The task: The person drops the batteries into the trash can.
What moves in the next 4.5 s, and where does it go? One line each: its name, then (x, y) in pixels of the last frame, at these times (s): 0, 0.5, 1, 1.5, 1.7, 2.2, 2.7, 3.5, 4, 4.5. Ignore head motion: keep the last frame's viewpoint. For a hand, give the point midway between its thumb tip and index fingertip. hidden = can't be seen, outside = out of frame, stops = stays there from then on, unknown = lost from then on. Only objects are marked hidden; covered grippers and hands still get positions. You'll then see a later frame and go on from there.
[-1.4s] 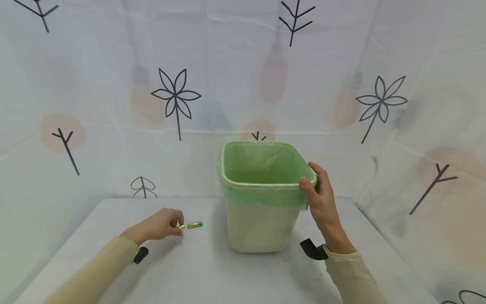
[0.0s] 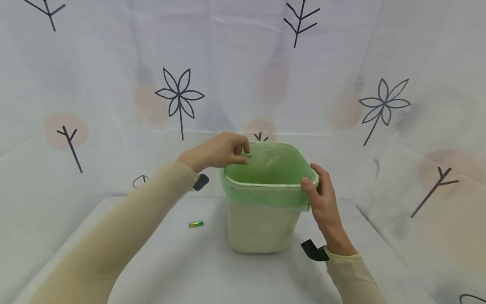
green and yellow battery: (246, 155) (259, 167) (262, 170) hidden hidden hidden hidden hidden hidden hidden
left hand: (254, 160) (267, 170) (271, 174) (270, 173) (271, 172) (253, 162) (217, 178) (208, 219) (207, 224) (206, 227)

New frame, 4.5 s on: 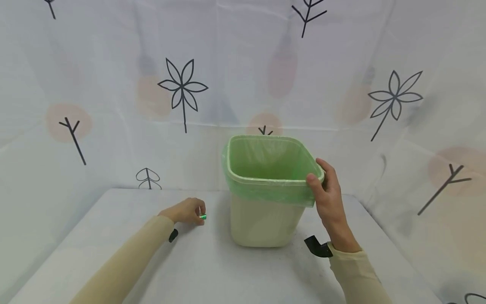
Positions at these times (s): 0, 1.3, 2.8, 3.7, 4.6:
green and yellow battery: (201, 217) (194, 192) (266, 153) (272, 167) hidden
left hand: (209, 221) (203, 196) (273, 157) (280, 172) (280, 169)

